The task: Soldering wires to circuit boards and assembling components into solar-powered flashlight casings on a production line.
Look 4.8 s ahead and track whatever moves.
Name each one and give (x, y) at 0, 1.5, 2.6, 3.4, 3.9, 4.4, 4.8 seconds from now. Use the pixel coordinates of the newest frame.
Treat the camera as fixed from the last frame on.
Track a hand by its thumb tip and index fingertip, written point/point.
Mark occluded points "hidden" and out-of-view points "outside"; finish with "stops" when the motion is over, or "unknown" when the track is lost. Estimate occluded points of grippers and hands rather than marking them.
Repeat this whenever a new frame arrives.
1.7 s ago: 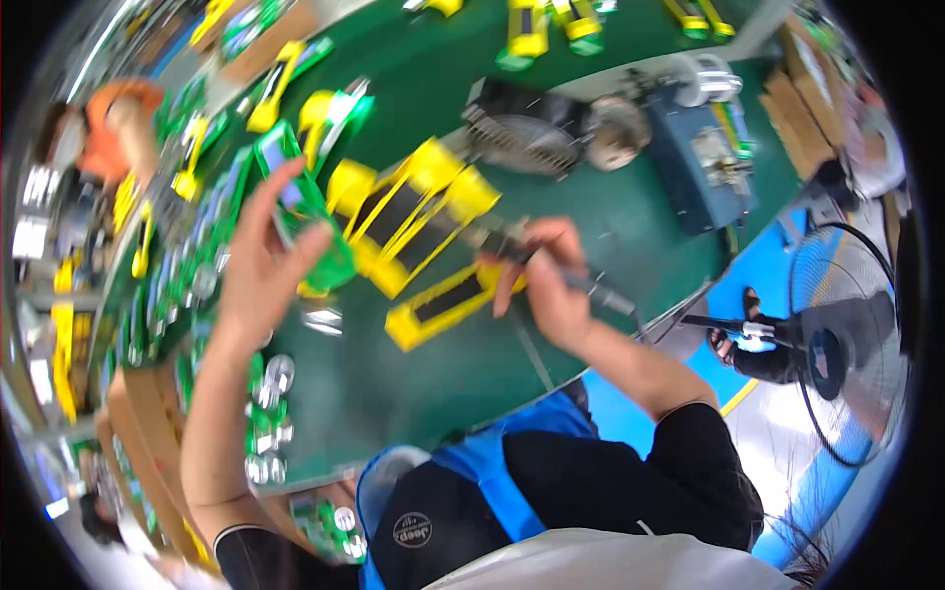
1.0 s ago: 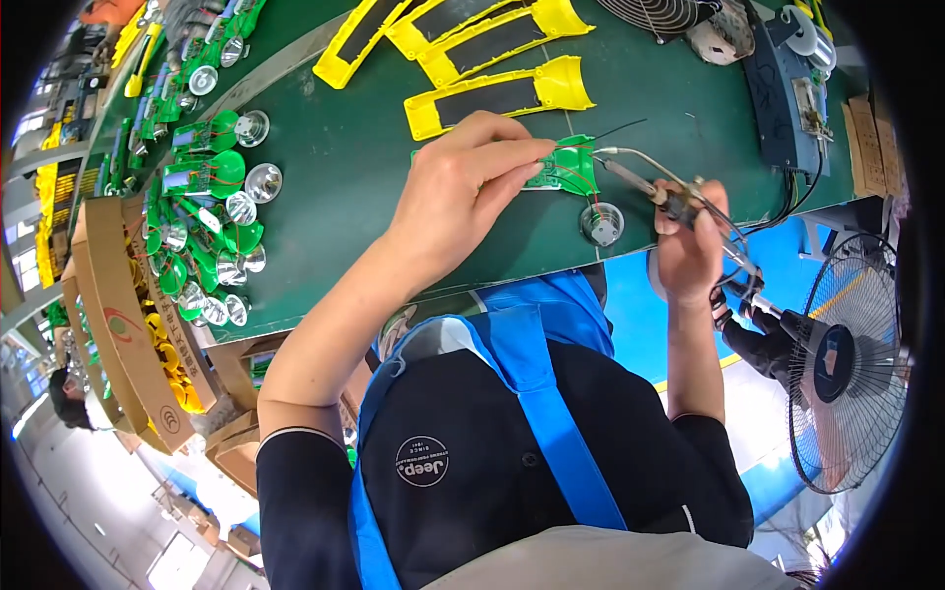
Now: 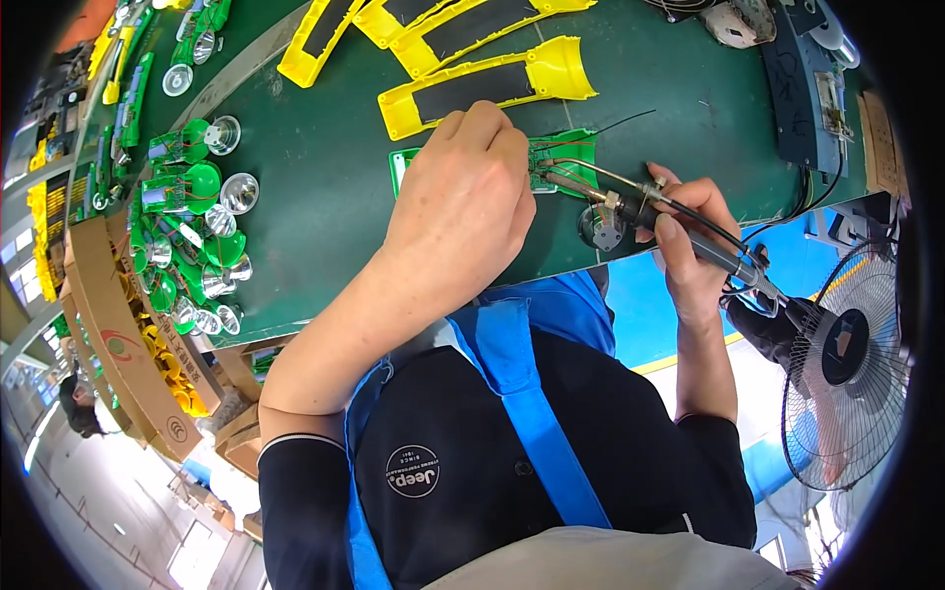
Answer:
soldering iron with solder feed tube: (653, 215) (693, 128) (632, 128) (646, 134) (653, 127) (661, 118) (673, 116)
green flashlight casing with circuit board: (505, 165) (452, 205) stops
yellow solar panel cover: (483, 88) (483, 88) (532, 131) (538, 132) (536, 128) (537, 128) (545, 126)
left hand: (508, 175)/(507, 171) (568, 151)/(565, 133) (476, 141)/(472, 142) (472, 137)/(467, 140) (470, 135)/(466, 137) (479, 131)/(475, 132) (488, 130)/(486, 132)
right hand: (659, 214)/(668, 203) (691, 165)/(715, 115) (631, 108)/(635, 114) (652, 123)/(649, 122) (676, 118)/(655, 111) (684, 117)/(665, 104) (698, 116)/(679, 102)

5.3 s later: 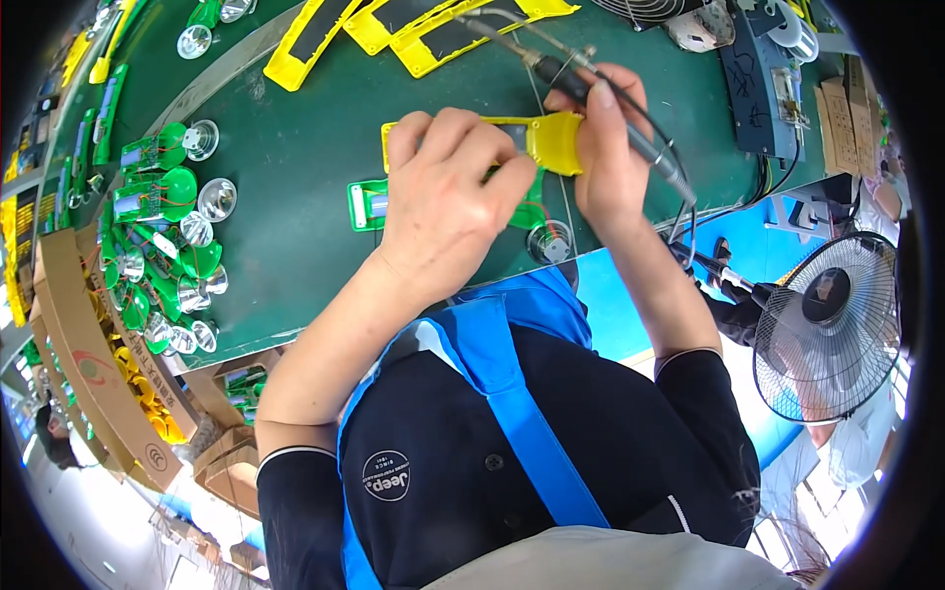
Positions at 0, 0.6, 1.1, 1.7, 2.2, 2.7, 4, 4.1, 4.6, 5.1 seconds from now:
soldering iron with solder feed tube: (579, 88) (641, 138) (629, 148) (657, 142) (671, 148) (661, 123) (603, 180) (599, 182) stops
green flashlight casing with circuit board: (447, 204) (447, 204) (447, 204) (447, 204) (435, 203) (439, 198) (468, 209) (466, 210) (460, 211) (458, 212)
left hand: (498, 184)/(520, 169) (483, 166)/(494, 157) (487, 162)/(491, 159) (497, 149)/(488, 157) (484, 161)/(491, 159) (351, 299)/(362, 283) (450, 227)/(450, 223) stops
right hand: (598, 91)/(584, 72) (651, 116)/(641, 126) (625, 136)/(625, 134) (682, 139)/(661, 130) (698, 149)/(673, 138) (697, 128)/(665, 113) (613, 160)/(606, 162) (604, 165)/(602, 161) (600, 170)/(599, 161) (598, 174)/(597, 163)

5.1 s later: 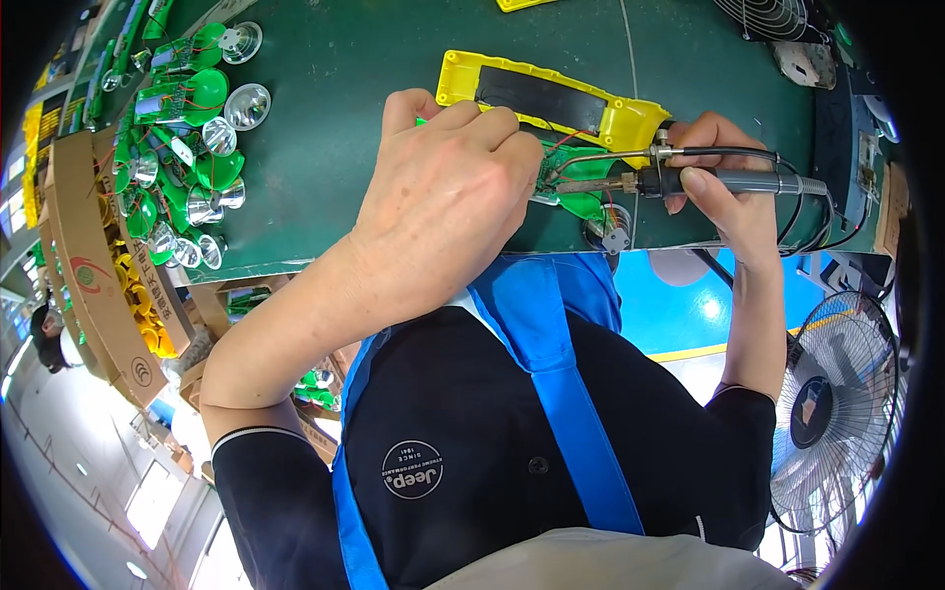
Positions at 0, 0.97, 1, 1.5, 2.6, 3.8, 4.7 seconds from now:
soldering iron with solder feed tube: (672, 181) (748, 59) (748, 70) (715, 72) (705, 86) (726, 183) (702, 189)
green flashlight casing with circuit board: (520, 168) (494, 165) (494, 165) (468, 64) hidden hidden hidden
yellow solar panel cover: (549, 102) (543, 97) (551, 109) (433, 16) hidden hidden hidden
yellow solar panel cover: outside outside outside (630, 48) (616, 72) (569, 37) (569, 37)
left hand: (501, 179)/(508, 179) (515, 79)/(508, 47) (512, 89)/(506, 54) (400, 119)/(344, 50) unknown
right hand: (682, 172)/(679, 159) (747, 103)/(770, 70) (716, 76)/(752, 49) (690, 81)/(723, 58) (676, 84)/(709, 59) (752, 188)/(731, 179) (723, 189)/(717, 180)

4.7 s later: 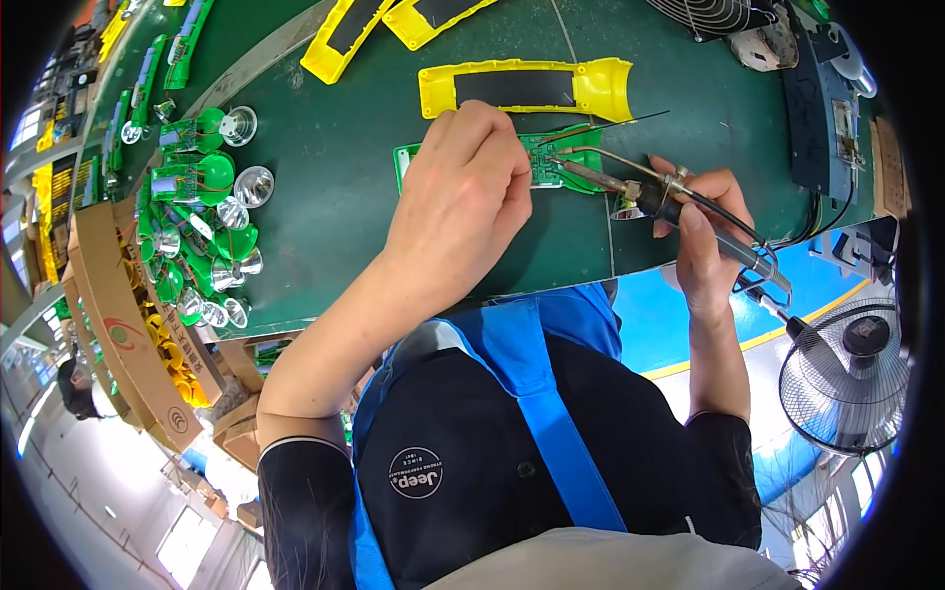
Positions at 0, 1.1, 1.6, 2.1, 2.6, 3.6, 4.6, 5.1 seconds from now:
soldering iron with solder feed tube: (669, 208) (673, 212) (693, 198) (685, 106) (648, 132) (647, 134) (672, 134) (682, 133)
green flashlight casing with circuit board: (505, 162) (507, 164) (505, 166) (473, 191) stops
yellow solar panel cover: (523, 88) (523, 88) (523, 88) (523, 88) (558, 120) (556, 123) (560, 123) (572, 121)
left hand: (510, 176)/(515, 170) (506, 174)/(511, 167) (506, 171)/(510, 166) (591, 176)/(591, 151) (478, 129)/(476, 128) (487, 116)/(482, 112) (485, 108)/(486, 112) (498, 125)/(501, 119)
right hand: (688, 204)/(684, 194) (682, 221)/(688, 202) (711, 204)/(703, 183) (667, 124)/(691, 81) (644, 161)/(659, 126) (648, 115)/(647, 118) (689, 130)/(675, 121) (695, 137)/(682, 122)

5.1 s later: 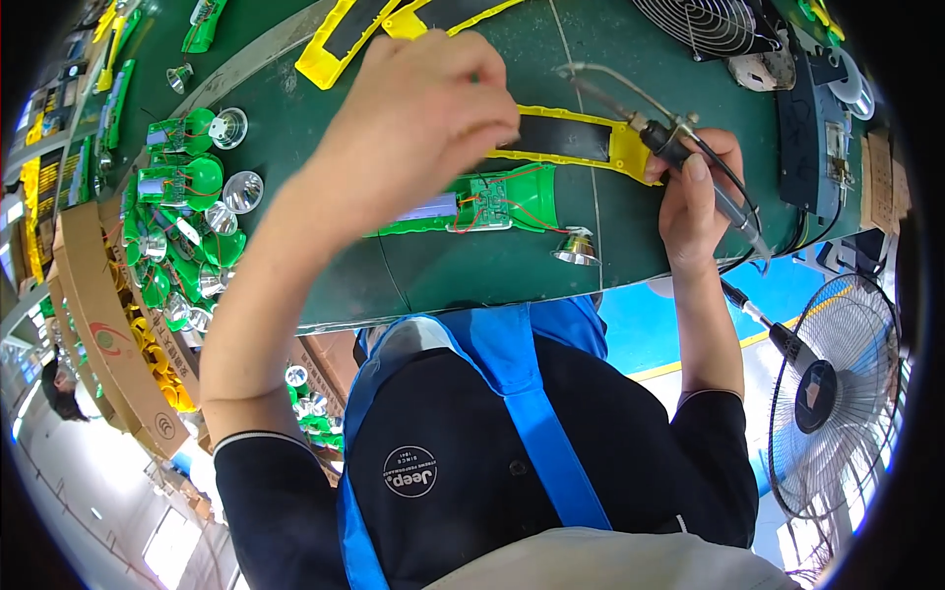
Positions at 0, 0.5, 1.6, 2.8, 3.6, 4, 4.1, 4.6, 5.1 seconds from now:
soldering iron with solder feed tube: (675, 152) (615, 114) (674, 174) (687, 146) (676, 197) (665, 196) (663, 199) (646, 214) (661, 220)
green flashlight casing with circuit board: (461, 204) (461, 204) (461, 204) (461, 204) (502, 211) stops
yellow solar panel cover: (567, 137) (518, 154) (515, 154) (516, 141) stops
left hand: (493, 139)/(497, 133) (552, 173)/(554, 165) (537, 157)/(531, 160) (413, 240)/(388, 237) (487, 226)/(493, 222) (497, 223)/(494, 223) (489, 221)/(493, 224) (486, 214)/(488, 219) (488, 216)/(488, 219)
right hand: (688, 158)/(675, 140) (635, 124)/(623, 96) (676, 159)/(674, 160) (723, 150)/(693, 131) (696, 191)/(678, 183) (681, 181)/(667, 178) (680, 184)/(664, 180) (655, 202)/(654, 193) (673, 209)/(663, 196)

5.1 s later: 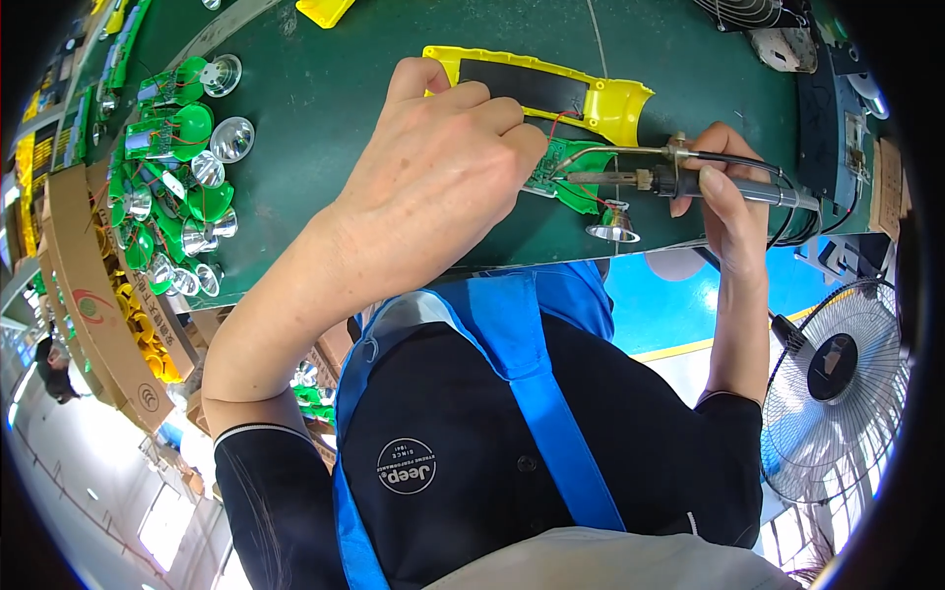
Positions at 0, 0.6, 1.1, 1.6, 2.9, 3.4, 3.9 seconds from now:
soldering iron with solder feed tube: (685, 183) (752, 124) outside (657, 9) (660, 5) (765, 174) (715, 160)
green flashlight casing with circuit board: (514, 162) (506, 152) (507, 169) outside outside hidden hidden
yellow solar panel cover: (534, 90) (548, 85) (512, 129) outside outside hidden hidden
green flashlight casing with circuit board: hidden hidden hidden hidden (353, 146) (516, 96) (528, 95)
yellow solar panel cover: outside outside outside outside (537, 10) (522, 8) (522, 8)
left hand: (501, 164)/(502, 165) (515, 69)/(508, 50) (453, 195)/(450, 142) outside (383, 188)/(397, 119) (472, 128)/(486, 75) (523, 128)/(538, 111)
right hand: (699, 171)/(687, 160) (784, 155)/(751, 114) outside (622, 9)/outside (643, 9)/outside (782, 201)/(782, 175) (739, 167)/(723, 158)

